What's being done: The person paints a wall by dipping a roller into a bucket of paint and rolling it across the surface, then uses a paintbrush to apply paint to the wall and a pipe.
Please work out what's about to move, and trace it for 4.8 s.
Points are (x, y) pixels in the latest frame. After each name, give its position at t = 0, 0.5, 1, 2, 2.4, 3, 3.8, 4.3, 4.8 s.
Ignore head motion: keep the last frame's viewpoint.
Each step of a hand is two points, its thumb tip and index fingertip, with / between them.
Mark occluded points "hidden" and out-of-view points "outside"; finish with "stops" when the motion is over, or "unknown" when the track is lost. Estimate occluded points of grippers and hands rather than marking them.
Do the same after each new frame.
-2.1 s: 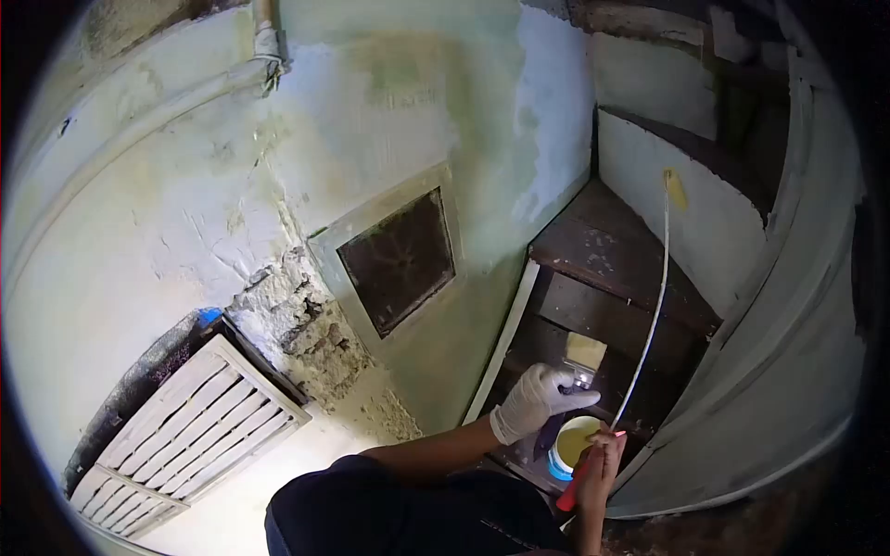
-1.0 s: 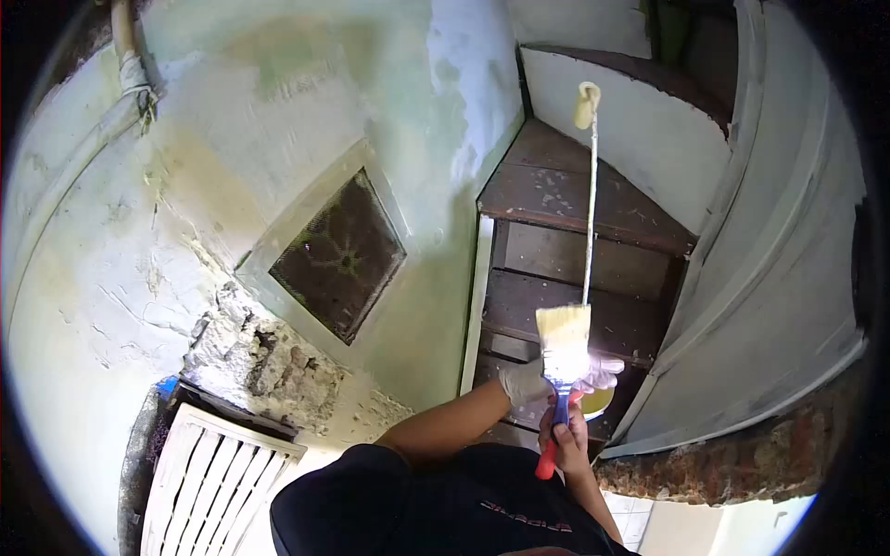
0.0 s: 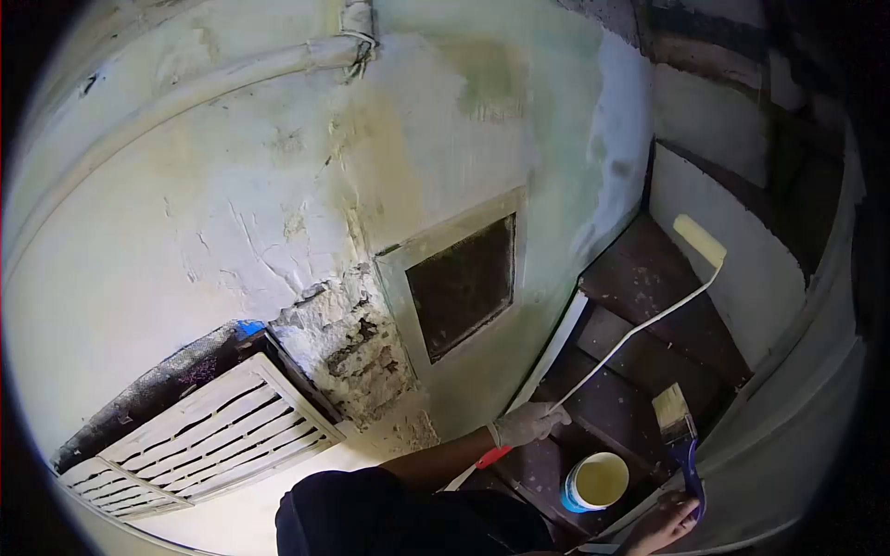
long paint roller with red handle: (616, 349) (606, 383) (597, 393) (584, 396) (608, 393) (592, 391) (572, 409) (576, 385) (552, 389)
paintbrush with purple handle: (683, 445) (674, 452) (667, 329) (567, 181) (471, 224) (383, 273) (475, 159) (677, 305) (612, 480)
left hand: (562, 416)/(564, 422) (546, 436)/(544, 443) (541, 452)/(538, 458) (538, 450)/(540, 456) (540, 456)/(543, 462) (535, 455)/(536, 463) (528, 454)/(530, 462) (519, 438)/(518, 446) (511, 433)/(509, 442)
right hand: (698, 499)/(694, 488) (692, 473)/(685, 466) (687, 366)/(679, 351) (562, 179)/(572, 170) (473, 228)/(487, 212) (387, 279)/(396, 256) (466, 165)/(486, 147) (694, 319)/(704, 305) (618, 479)/(620, 477)

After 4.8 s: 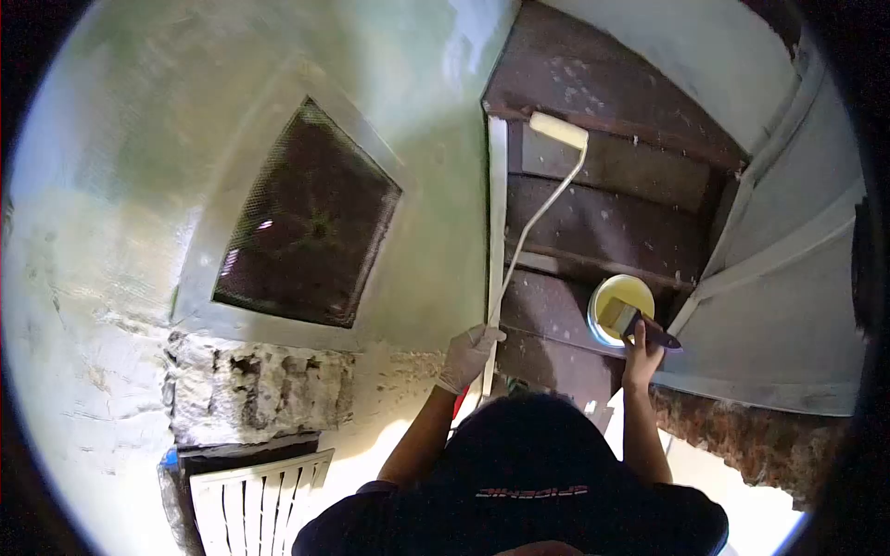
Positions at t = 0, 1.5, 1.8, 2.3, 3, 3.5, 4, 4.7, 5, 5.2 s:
long paint roller with red handle: (516, 254) (519, 285) (516, 285) (512, 279) (534, 288) stops
paintbrush with purple handle: (637, 325) (624, 302) (622, 304) (632, 312) (637, 314) (638, 307) (634, 312) (634, 315) (641, 316) (641, 315)
left hand: (495, 331)/(500, 338) (492, 353)/(498, 360) (488, 354)/(495, 358) (489, 347)/(496, 356) (497, 354)/(500, 360) stops
right hand: (642, 324)/(644, 317) (608, 300)/(619, 306) (605, 302)/(619, 305) (634, 306)/(635, 304) (630, 310)/(642, 300) (628, 310)/(633, 309) (623, 309)/(633, 303) (624, 319)/(628, 312) (632, 314)/(636, 310) (632, 318)/(639, 316)

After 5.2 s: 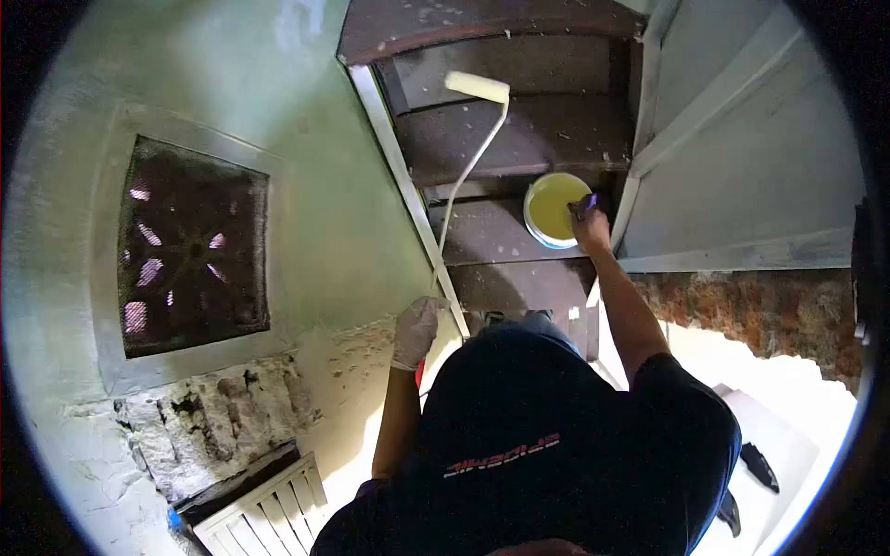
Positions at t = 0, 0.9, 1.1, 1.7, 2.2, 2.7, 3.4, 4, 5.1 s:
long paint roller with red handle: (448, 217) (447, 222) (446, 224) (450, 225) (446, 227) (442, 247) (443, 255) (448, 256) (459, 249)
paintbrush with purple handle: (581, 207) (580, 201) (582, 200) (584, 198) (588, 198) (618, 193) hidden hidden hidden
left hand: (435, 303)/(445, 307) (433, 305)/(447, 310) (433, 307)/(446, 310) (435, 311)/(446, 316) (433, 311)/(447, 314) (432, 327)/(440, 329) (439, 330)/(446, 330) (440, 335)/(445, 334) (448, 330)/(451, 326)
right hand: (572, 214)/(579, 209) (570, 202)/(579, 205) (572, 202)/(578, 201) (573, 207)/(581, 207) (577, 204)/(585, 205) (618, 201)/(621, 192) unknown

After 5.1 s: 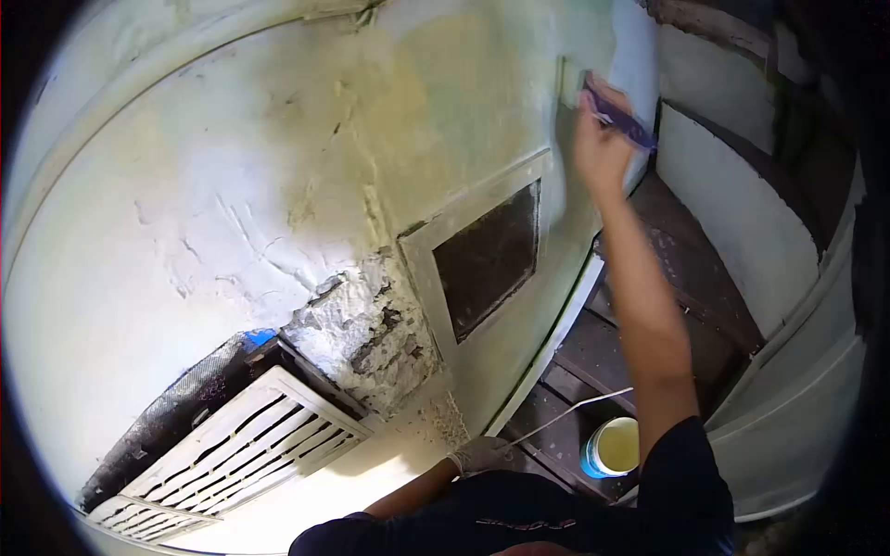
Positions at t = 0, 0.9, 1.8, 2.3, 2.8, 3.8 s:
paintbrush with purple handle: (598, 103) (578, 59) (433, 124) (500, 35) (459, 70) (559, 18)
right hand: (584, 101)/(589, 87) (563, 57)/(574, 42) (416, 118)/(417, 76) (516, 26)/(511, 7) (419, 68)/(436, 30) (559, 36)/(558, 17)

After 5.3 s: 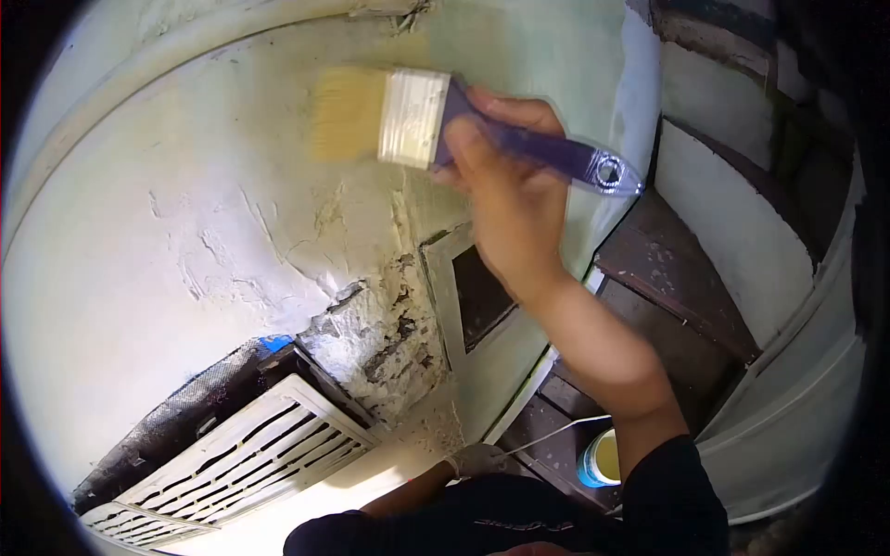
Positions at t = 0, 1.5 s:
paintbrush with purple handle: (459, 125) (500, 19)
right hand: (468, 131)/(488, 101) (486, 38)/(492, 5)

